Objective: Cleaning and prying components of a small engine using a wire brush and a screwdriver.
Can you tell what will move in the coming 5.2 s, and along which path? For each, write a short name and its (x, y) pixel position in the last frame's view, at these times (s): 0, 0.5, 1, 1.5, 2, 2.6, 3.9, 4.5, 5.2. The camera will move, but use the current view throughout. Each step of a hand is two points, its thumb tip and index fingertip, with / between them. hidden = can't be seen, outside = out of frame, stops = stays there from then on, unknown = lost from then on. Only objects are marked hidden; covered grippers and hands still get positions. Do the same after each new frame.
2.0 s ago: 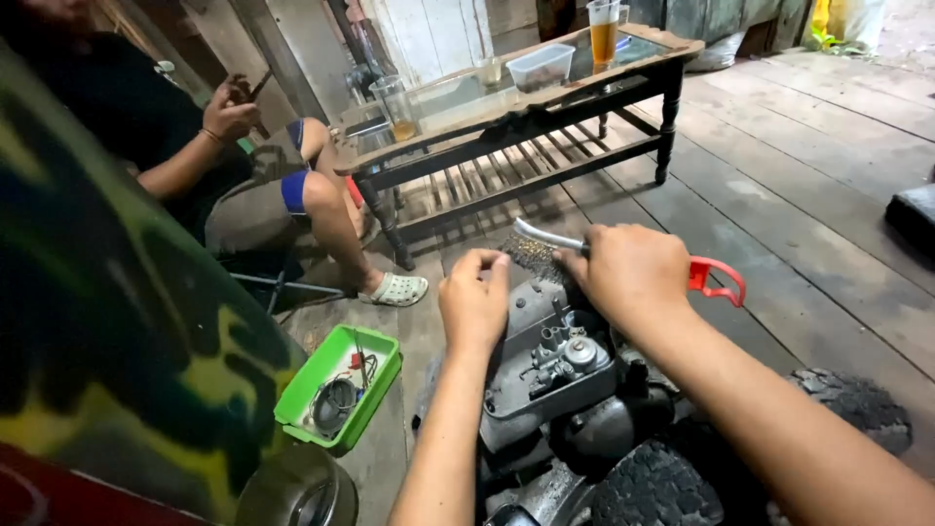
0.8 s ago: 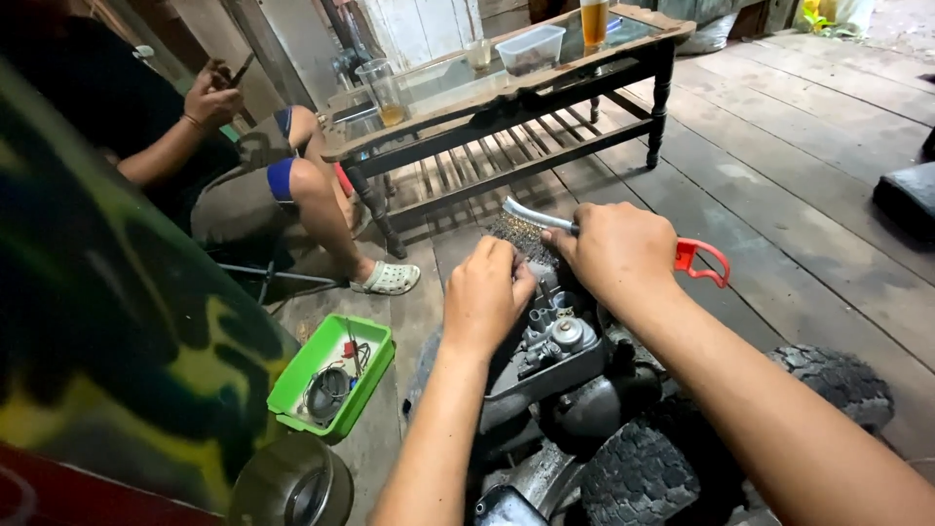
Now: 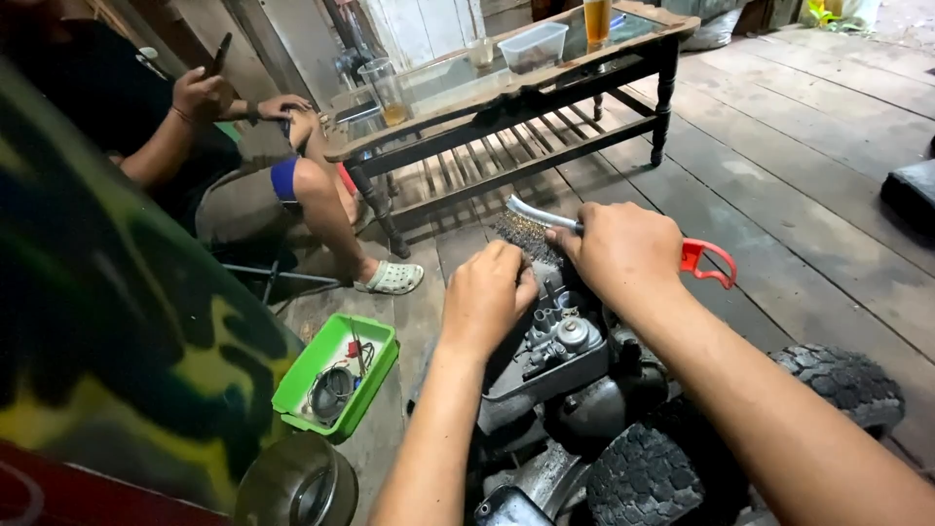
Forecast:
red-handled wire brush: (614, 237) (615, 231) (625, 230) (634, 233) (664, 250) (759, 268) (753, 287) (755, 285) (779, 277)
left hand: (524, 272)/(516, 272) (434, 241)/(455, 230) (403, 247)/(432, 225) (412, 240)/(445, 226) (476, 250)/(477, 248) (513, 272)/(499, 260) (517, 268)/(503, 250) stops
right hand: (563, 232)/(587, 231) (566, 257)/(583, 234) (575, 259)/(594, 234) (574, 257)/(602, 239) (604, 261)/(629, 245) (694, 273)/(730, 269) (689, 302)/(708, 288) (690, 303)/(718, 290) (711, 293)/(745, 286)

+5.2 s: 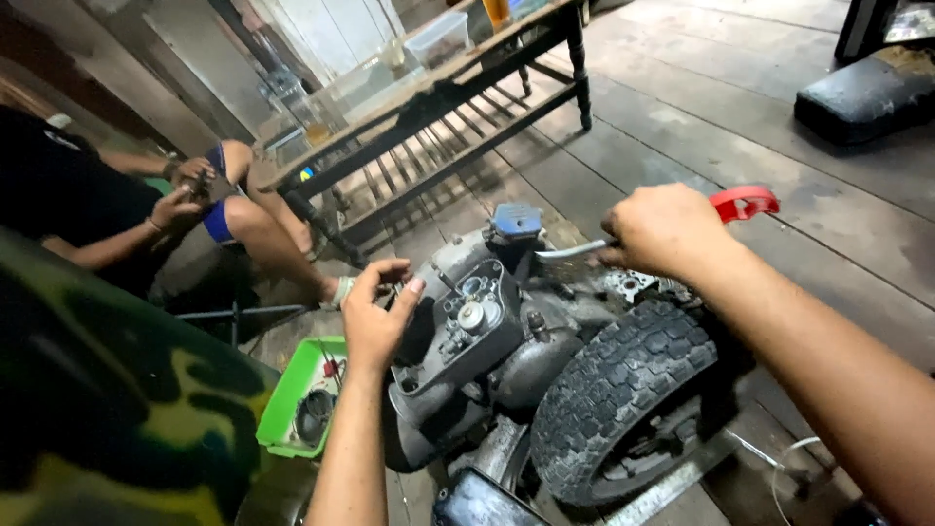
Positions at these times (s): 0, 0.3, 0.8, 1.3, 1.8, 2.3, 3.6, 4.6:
red-handled wire brush: (657, 231) (647, 239) (640, 247) (665, 241) (653, 246) (699, 225) (675, 242) (668, 249)
right hand: (601, 260)/(634, 245) (595, 272)/(621, 251) (588, 274)/(613, 263) (618, 265)/(642, 256) (614, 261)/(626, 263) (658, 234)/(674, 235) (621, 272)/(649, 253) (636, 254)/(643, 256)

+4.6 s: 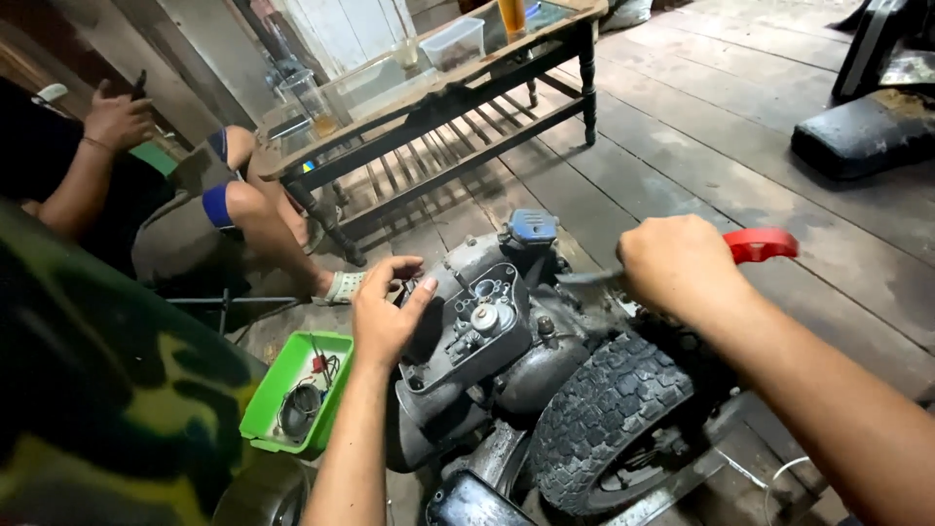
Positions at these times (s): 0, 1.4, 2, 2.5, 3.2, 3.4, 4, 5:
red-handled wire brush: (678, 263) (659, 266) (674, 264) (613, 213) (564, 225) (540, 233) (557, 243) (597, 298)
left hand: (435, 281)/(420, 264) (432, 279)/(419, 263) (428, 283)/(416, 264) (434, 280)/(421, 264) (429, 280)/(418, 265) (429, 278)/(417, 264) (431, 280)/(417, 264) (487, 369)/(434, 285)
right hand: (646, 266)/(652, 268) (597, 299)/(635, 280) (611, 304)/(660, 282) (593, 232)/(579, 226) (545, 256)/(545, 270) (531, 279)/(529, 288) (550, 287)/(534, 302) (562, 326)/(562, 313)

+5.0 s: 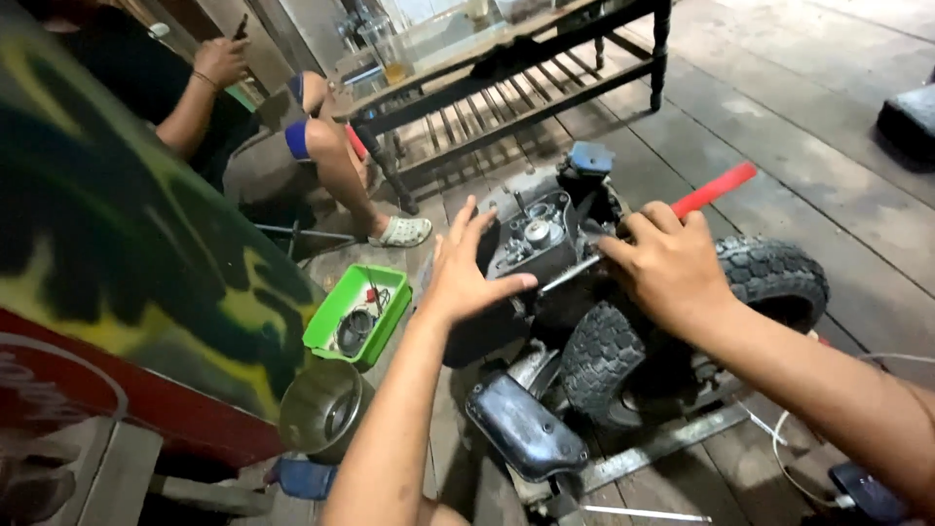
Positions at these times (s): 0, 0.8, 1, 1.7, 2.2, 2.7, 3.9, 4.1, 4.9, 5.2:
red-handled wire brush: (643, 231) (601, 255) (662, 201) (627, 239) (641, 228) (675, 210) (630, 249) (636, 238) (620, 257) (629, 250)
right hand: (607, 255)/(609, 243) (581, 284)/(578, 285) (629, 238)/(627, 234) (587, 266)/(584, 260) (606, 258)/(601, 250) (635, 237)/(628, 233) (600, 270)/(588, 268) (606, 262)/(593, 259) (592, 284)/(588, 284) (591, 271)/(596, 266)

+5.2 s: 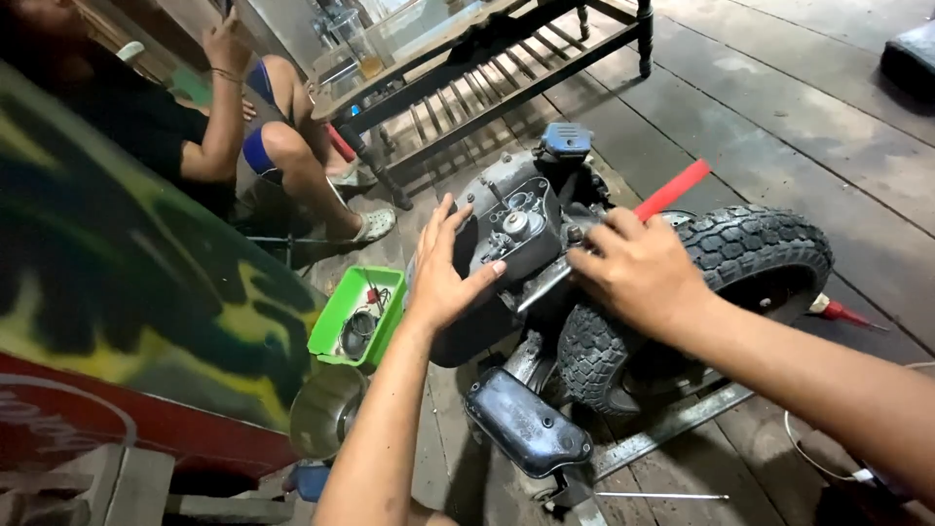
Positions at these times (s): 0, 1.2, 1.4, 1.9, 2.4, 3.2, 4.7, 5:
red-handled wire brush: (614, 234) (606, 229) (605, 218) (622, 196) (600, 221) (606, 214) (611, 215) (570, 259)
right hand: (576, 260)/(581, 254) (577, 272)/(568, 247) (570, 260)/(568, 236) (586, 239)/(583, 217) (568, 255)/(568, 248) (572, 258)/(577, 246) (567, 250)/(567, 244) (553, 301)/(550, 292)

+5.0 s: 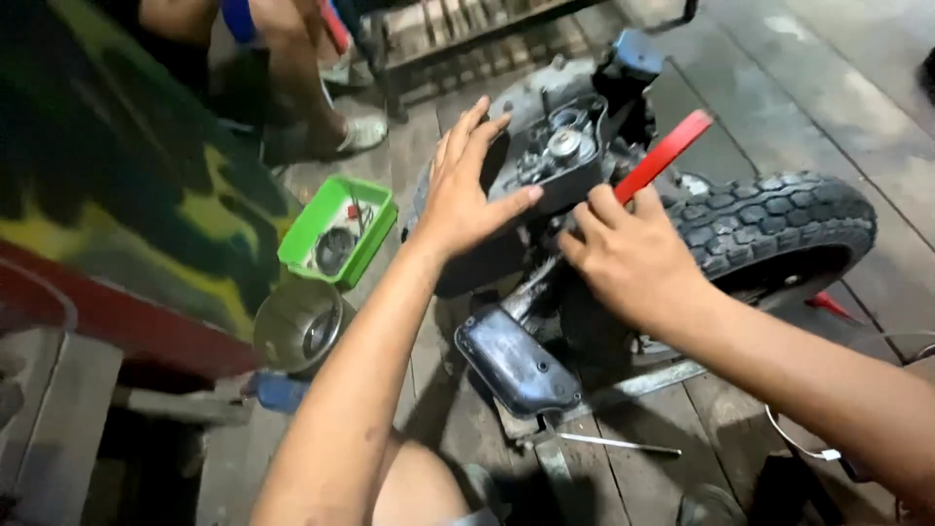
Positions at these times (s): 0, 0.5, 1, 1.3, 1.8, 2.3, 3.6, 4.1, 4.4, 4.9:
red-handled wire brush: (614, 202) (646, 189) (629, 174) (705, 134) (621, 191) (743, 135) (707, 132) (692, 145) (767, 126) (643, 171)
right hand: (584, 245)/(582, 234) (606, 236)/(599, 229) (599, 217)/(595, 207) (664, 198)/(661, 163) (581, 233)/(579, 231) (696, 174)/(697, 163) (657, 193)/(661, 166) (641, 192)/(648, 184) (773, 123)/(769, 113) (595, 207)/(607, 203)

